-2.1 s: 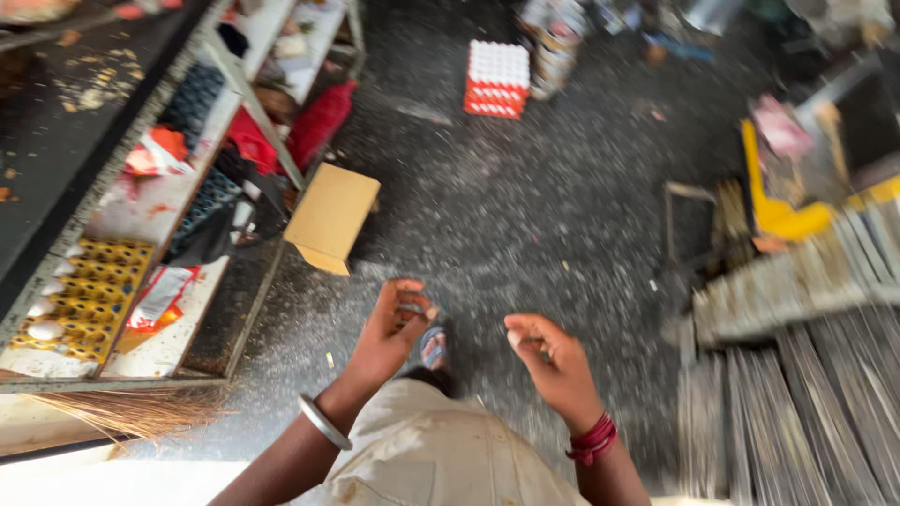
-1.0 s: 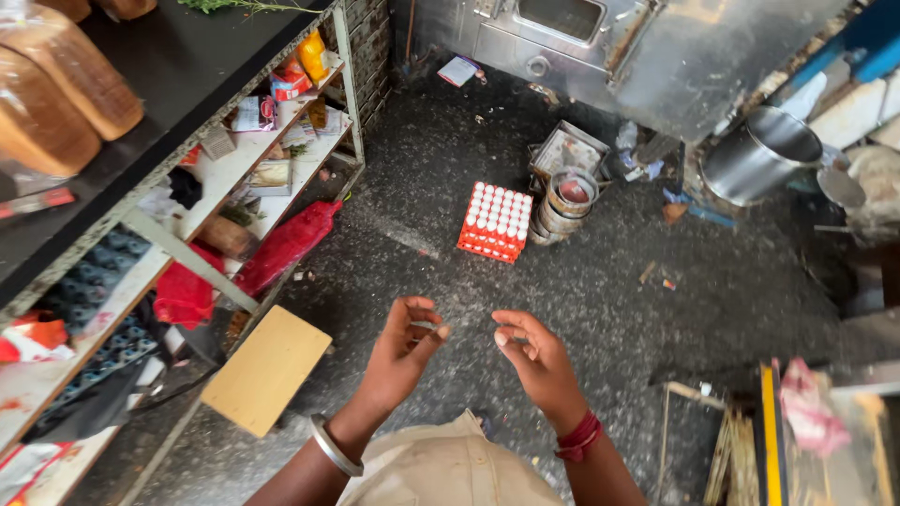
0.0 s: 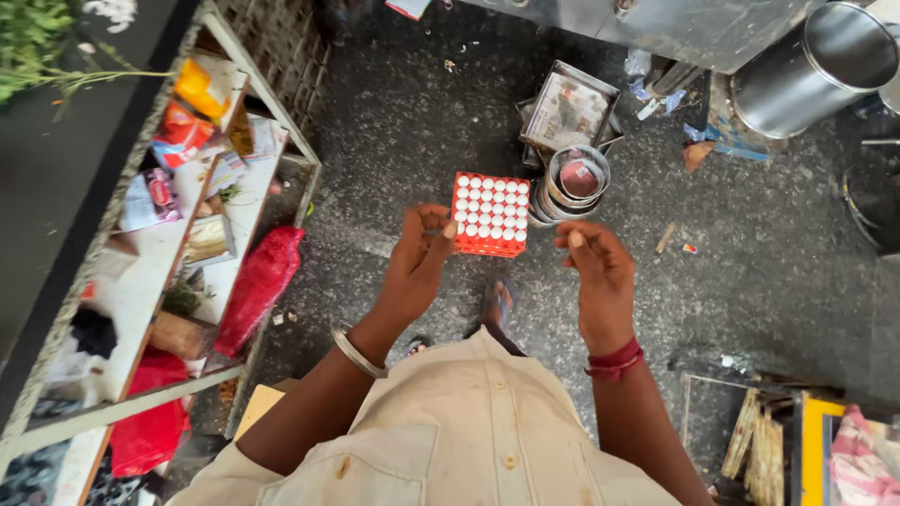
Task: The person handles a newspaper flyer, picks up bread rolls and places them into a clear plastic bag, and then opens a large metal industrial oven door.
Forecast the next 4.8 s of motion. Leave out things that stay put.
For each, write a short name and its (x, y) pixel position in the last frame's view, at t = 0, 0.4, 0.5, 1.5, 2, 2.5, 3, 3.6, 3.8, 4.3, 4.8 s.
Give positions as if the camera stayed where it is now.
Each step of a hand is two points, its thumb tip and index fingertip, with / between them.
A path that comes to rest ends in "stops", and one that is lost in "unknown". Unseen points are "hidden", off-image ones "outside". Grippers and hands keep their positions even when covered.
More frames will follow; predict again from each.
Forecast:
left hand: (451, 230)/(449, 217) (455, 161)/(449, 150) (445, 136)/(440, 126) (388, 8)/(380, 3) outside outside outside outside outside outside outside
right hand: (575, 238)/(565, 229) (531, 156)/(522, 150) (513, 131)/(505, 128) outside outside outside outside outside outside outside outside

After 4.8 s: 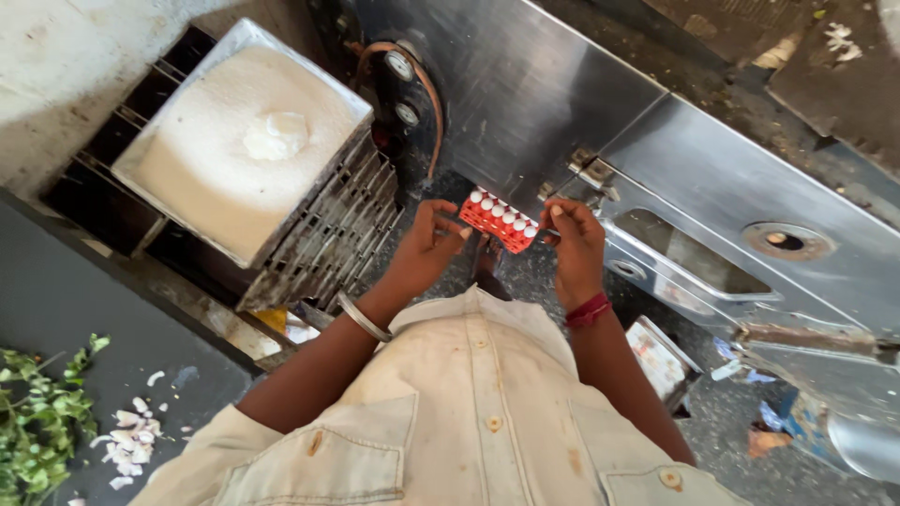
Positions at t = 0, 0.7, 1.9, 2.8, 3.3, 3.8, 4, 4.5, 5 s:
left hand: (465, 234)/(452, 210) (492, 243)/(481, 216) (776, 412)/(773, 383) (796, 425)/(793, 402) (783, 391)/(774, 368) (827, 392)/(815, 370) (836, 399)/(821, 374) (818, 395)/(798, 372) (771, 327)/(758, 305)
right hand: (557, 212)/(549, 208) (556, 235)/(547, 234) (827, 454)/(796, 435) outside/(889, 477) outside outside outside outside outside/(884, 394)

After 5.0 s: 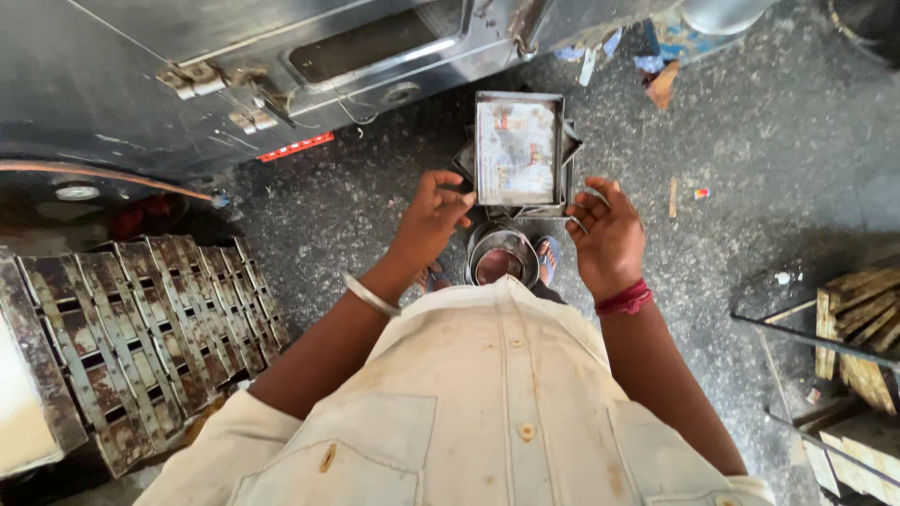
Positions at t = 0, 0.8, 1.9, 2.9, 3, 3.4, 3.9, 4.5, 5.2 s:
left hand: (471, 199)/(459, 181) (470, 218)/(458, 204) (526, 222)/(510, 213) (395, 264)/(385, 250) (390, 271)/(380, 257) (361, 278)/(352, 264) (334, 303)/(326, 289) (376, 315)/(363, 302) (451, 288)/(435, 280)
right hand: (615, 185)/(592, 183) (602, 171)/(578, 173) (634, 199)/(613, 202) (505, 238)/(484, 240) (495, 242)/(476, 245) (473, 258)/(454, 260) (448, 269)/(432, 272) (470, 264)/(453, 271) (498, 240)/(501, 247)

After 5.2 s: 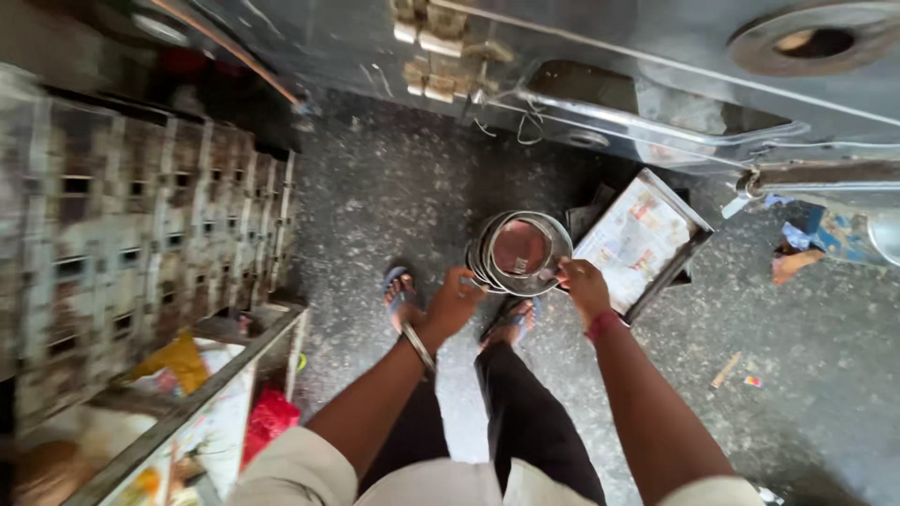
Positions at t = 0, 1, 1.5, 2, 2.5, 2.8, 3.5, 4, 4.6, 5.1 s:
stack of round tins with pink lining: (522, 250) (550, 253) (456, 176) (445, 165) (445, 139) (445, 139) (445, 139) (445, 139) (474, 135) (465, 125)
stack of round tins with newspaper lining: (481, 259) (481, 259) (481, 259) (481, 259) (481, 259) (530, 223) (573, 94) (533, 42) stops
left hand: (491, 285)/(474, 268) (502, 257)/(502, 248) (403, 203)/(418, 190) (399, 187)/(418, 175) (428, 204)/(422, 181) (457, 189)/(429, 180) (496, 194)/(464, 158) (493, 204)/(469, 162) (496, 214)/(474, 173) (473, 185)/(444, 165)
right hand: (561, 252)/(557, 260) (584, 239)/(583, 226) (488, 152)/(494, 138) (465, 122)/(467, 128) (530, 254)/(506, 273) (549, 269)/(529, 263) (619, 148)/(589, 134) (590, 130)/(567, 133) (467, 197)/(476, 198) (415, 198)/(417, 189)

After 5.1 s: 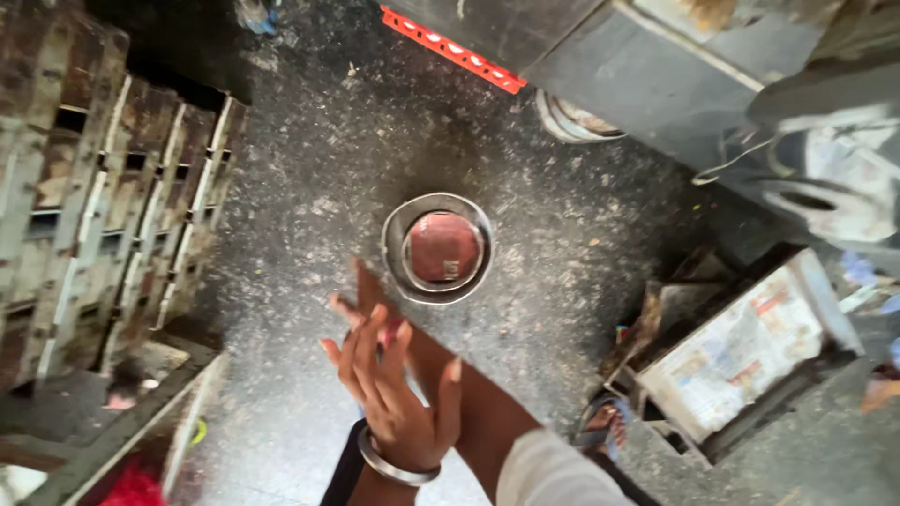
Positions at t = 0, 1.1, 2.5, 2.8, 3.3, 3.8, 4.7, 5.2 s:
left hand: (451, 361)/(401, 328) (485, 369)/(455, 320) (583, 455)/(569, 390) outside outside outside outside outside
right hand: (356, 289)/(360, 266) (519, 270)/(537, 229) (588, 401)/(586, 375) outside/(772, 496) outside outside outside outside

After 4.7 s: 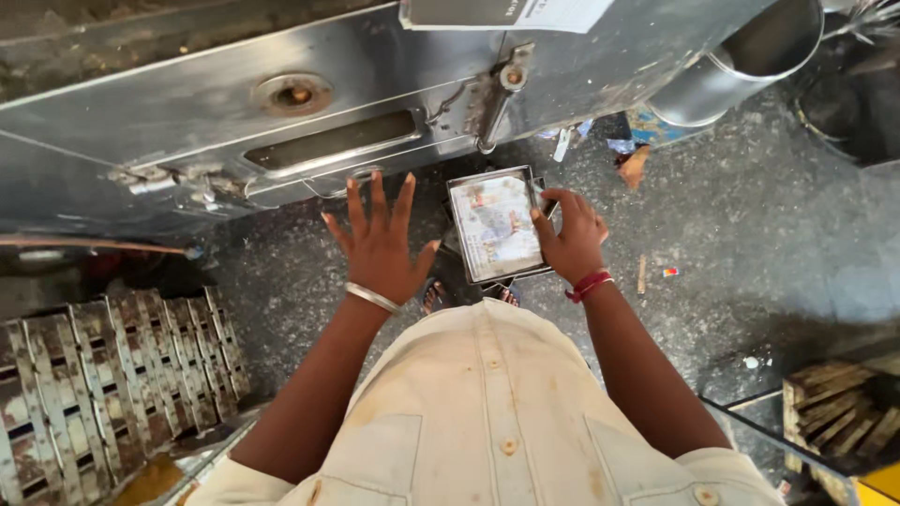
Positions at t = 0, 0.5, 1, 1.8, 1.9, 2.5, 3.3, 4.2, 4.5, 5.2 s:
left hand: (437, 248)/(409, 180) (417, 232)/(381, 171) (464, 210)/(442, 143) (497, 197)/(481, 128) (491, 196)/(478, 128) (466, 201)/(444, 140) (450, 186)/(423, 120) (446, 206)/(430, 166) (477, 204)/(470, 165) (430, 164)/(358, 153)
right hand: (533, 216)/(544, 197) (532, 200)/(537, 190) (577, 177)/(577, 172) (568, 160)/(565, 155) (563, 161)/(560, 156) (572, 149)/(568, 146) (530, 134)/(523, 134) (521, 151)/(507, 134) (697, 14)/(694, 20) (662, 85)/(666, 63)

